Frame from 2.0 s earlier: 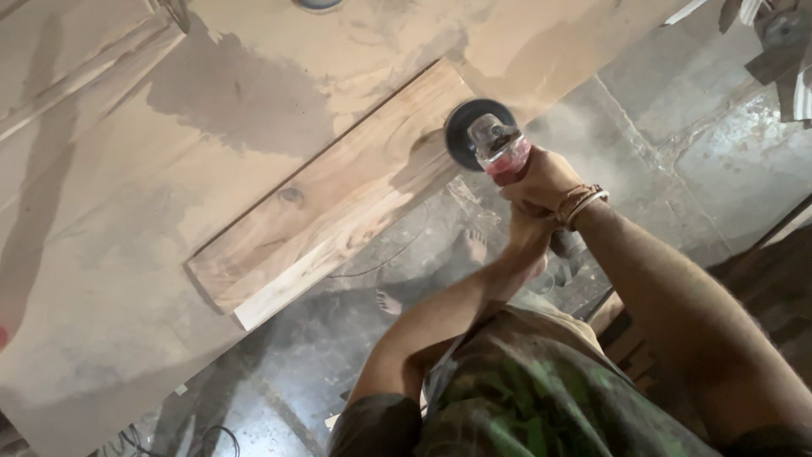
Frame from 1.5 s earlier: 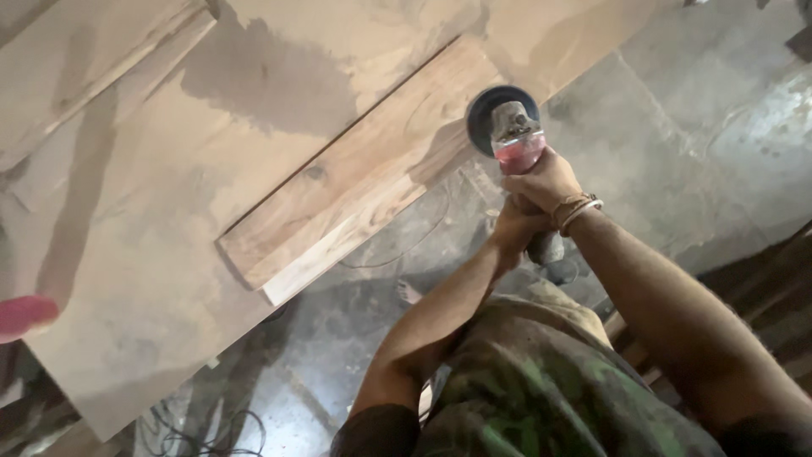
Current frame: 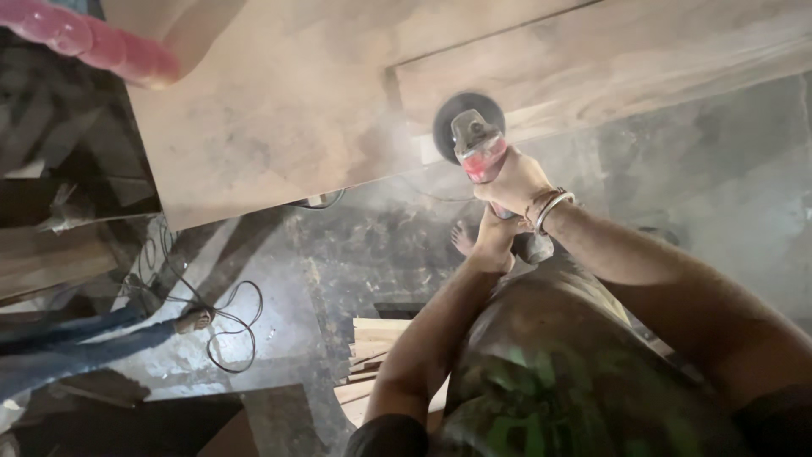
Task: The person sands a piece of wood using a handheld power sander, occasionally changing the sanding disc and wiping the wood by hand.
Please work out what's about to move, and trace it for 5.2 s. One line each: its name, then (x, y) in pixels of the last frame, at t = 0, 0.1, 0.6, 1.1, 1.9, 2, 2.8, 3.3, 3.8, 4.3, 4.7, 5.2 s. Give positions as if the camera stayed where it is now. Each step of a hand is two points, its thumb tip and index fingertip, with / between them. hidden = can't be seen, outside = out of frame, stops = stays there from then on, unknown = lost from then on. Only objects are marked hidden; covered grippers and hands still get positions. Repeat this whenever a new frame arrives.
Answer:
red angle grinder with sanding disc: (482, 159) (475, 158) (458, 158) (467, 174) (592, 170) (610, 170) (728, 152) (604, 148) (484, 167) (454, 171) (498, 135) (481, 154)
left hand: (534, 223)/(524, 188) (528, 220)/(517, 187) (516, 215)/(501, 184) (528, 222)/(513, 195) (652, 240)/(646, 215) (670, 241)/(663, 218) (752, 238)/(748, 224) (649, 226)/(637, 187) (545, 220)/(524, 189) (520, 218)/(504, 191) (557, 194)/(535, 180) (535, 219)/(529, 200)
right hand: (478, 188)/(488, 164) (472, 187)/(482, 170) (458, 189)/(470, 173) (471, 204)/(483, 177) (584, 201)/(604, 169) (600, 200)/(620, 170) (699, 184)/(708, 169) (590, 183)/(599, 165) (477, 200)/(483, 169) (456, 202)/(454, 175) (490, 177)/(492, 157) (474, 189)/(487, 184)

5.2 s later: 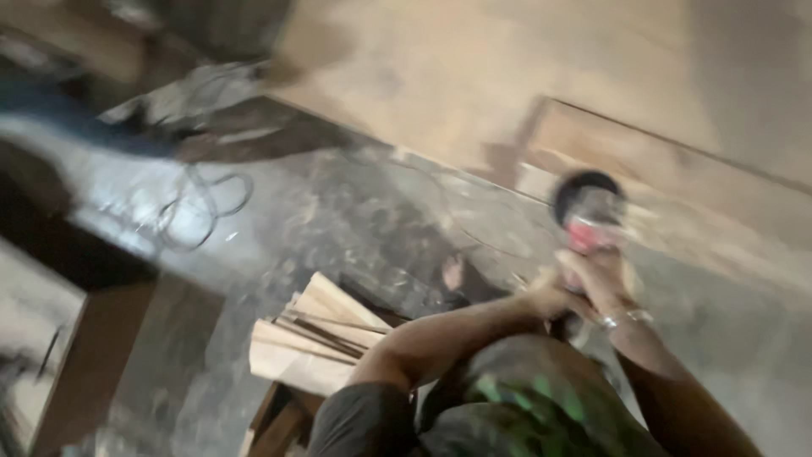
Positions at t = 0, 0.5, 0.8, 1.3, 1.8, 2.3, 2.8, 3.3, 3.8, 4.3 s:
red angle grinder with sanding disc: (593, 234) (547, 219) (556, 223) (567, 231) (560, 221) (548, 215) (606, 248) (672, 284) (721, 317) (766, 346)
left hand: (593, 315)/(595, 297) (557, 295)/(561, 264) (556, 303)/(564, 276) (562, 309)/(572, 286) (560, 295)/(568, 267) (547, 289)/(558, 261) (600, 323)/(609, 294) (665, 360)/(671, 326) (708, 401)/(720, 373) (746, 430)/(754, 401)
right hand: (568, 255)/(578, 259) (527, 240)/(543, 226) (531, 242)/(549, 228) (540, 247)/(559, 236) (537, 239)/(549, 232) (526, 233)/(544, 225) (583, 263)/(600, 258) (645, 298)/(661, 293) (696, 329)/(715, 318) (741, 360)/(751, 352)

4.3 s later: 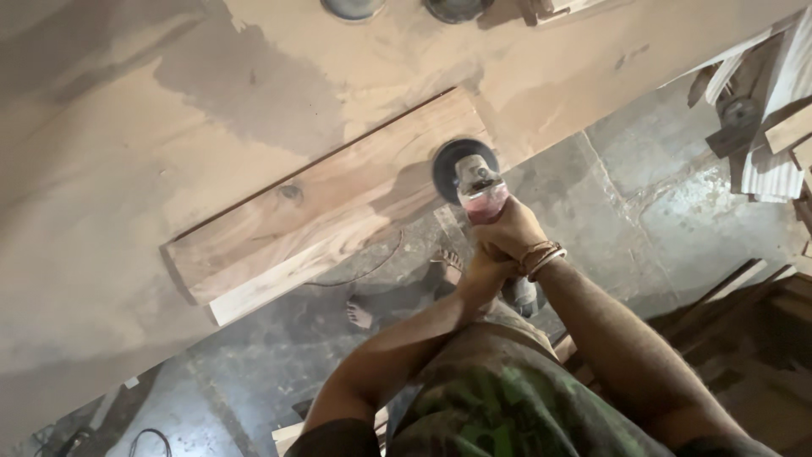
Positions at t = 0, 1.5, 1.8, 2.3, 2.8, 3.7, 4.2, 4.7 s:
red angle grinder with sanding disc: (482, 199) (611, 226) (639, 253) (674, 233) (663, 241) (618, 274) (588, 252) (514, 223)
wooden plank with pale edge: (332, 207) (332, 207) (332, 207) (332, 207) (332, 207) (349, 197) (344, 226) (177, 418)
metal hammer: hidden outside outside outside (113, 16) (113, 16) hidden hidden
left hand: (525, 267)/(517, 237) (381, 143)/(372, 128) (363, 27)/(365, 9) outside (215, 88)/(200, 67) (254, 247)/(229, 253) (238, 281)/(249, 278) outside
right hand: (475, 230)/(483, 210) (613, 236)/(592, 211) (636, 232)/(611, 206) (640, 219)/(616, 197) (637, 229)/(611, 205) (625, 295)/(602, 260) (602, 272)/(569, 240) (533, 247)/(504, 222)

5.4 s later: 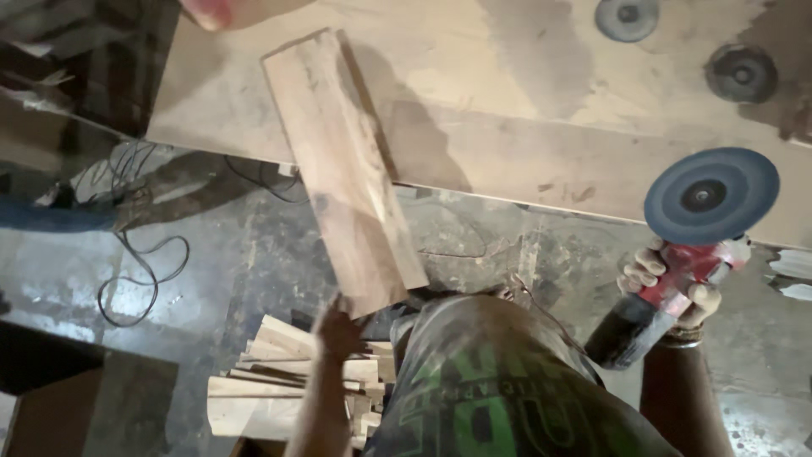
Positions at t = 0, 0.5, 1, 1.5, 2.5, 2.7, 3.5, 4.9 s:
red angle grinder with sanding disc: (683, 267) (763, 338) (789, 390) (800, 402) (790, 438) (777, 435) (465, 209) (583, 229)
wooden plank with pale edge: (343, 175) (325, 169) (441, 170) (473, 155) (511, 167) (511, 169) (485, 115) (485, 115)
left hand: (335, 295)/(344, 304) (316, 211)/(324, 214) (453, 203)/(461, 199) (496, 181)/(503, 188) (462, 184)/(465, 190) (468, 188)/(470, 190) (488, 292)/(476, 248) (590, 303)/(593, 278)
right hand: (698, 294)/(663, 257) (775, 371)/(736, 321) (800, 422)/(763, 364) (807, 436)/(774, 377) outside/(760, 418) outside/(760, 407) (455, 232)/(466, 218) (558, 243)/(580, 233)

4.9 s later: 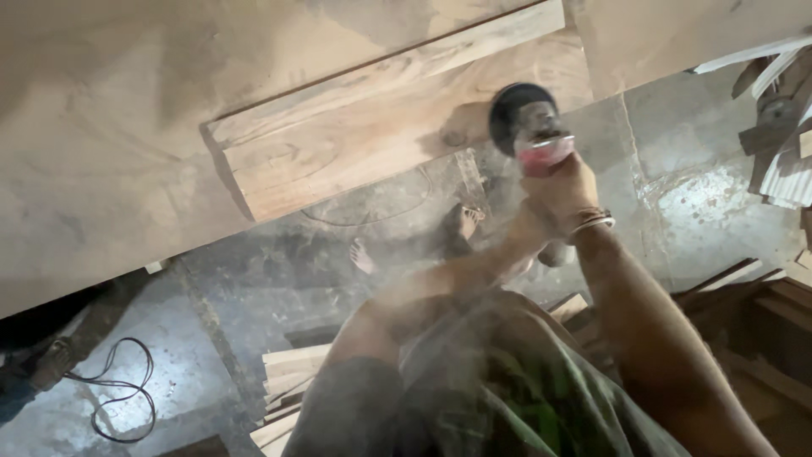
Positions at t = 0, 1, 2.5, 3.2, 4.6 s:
red angle grinder with sanding disc: (542, 151) (443, 142) (404, 187) (474, 175) (350, 185)
left hand: (577, 225)/(568, 194) (471, 219)/(466, 192) (464, 235)/(451, 212) (516, 251)/(511, 217) (423, 227)/(406, 201)
right hand: (524, 177)/(540, 156) (432, 165)/(445, 147) (406, 219)/(424, 187) (465, 203)/(485, 186) (355, 218)/(372, 181)

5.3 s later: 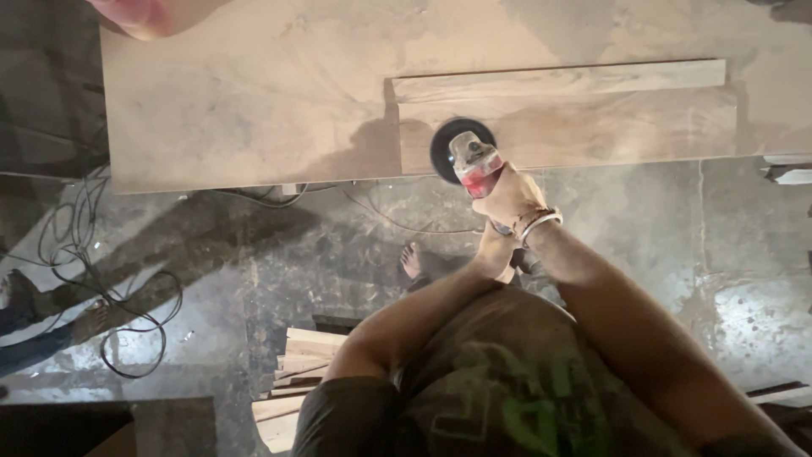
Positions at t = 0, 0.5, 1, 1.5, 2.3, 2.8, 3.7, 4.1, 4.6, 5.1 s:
red angle grinder with sanding disc: (480, 175) (512, 182) (602, 177) (488, 154) (431, 175) (457, 170) (476, 162) (441, 166) (465, 158) (469, 167)
left hand: (529, 235)/(518, 207) (547, 255)/(549, 228) (593, 250)/(602, 237) (521, 233)/(521, 207) (484, 231)/(471, 202) (508, 229)/(500, 202) (509, 237)/(509, 212) (491, 226)/(481, 198) (508, 226)/(502, 198) (504, 238)/(501, 214)
right hand: (477, 202)/(496, 178) (502, 211)/(518, 188) (572, 193)/(589, 192) (478, 185)/(491, 169) (433, 200)/(451, 173) (456, 200)/(472, 177) (464, 192)/(482, 168) (440, 196)/(456, 172) (461, 189)/(477, 167) (468, 198)/(476, 182)

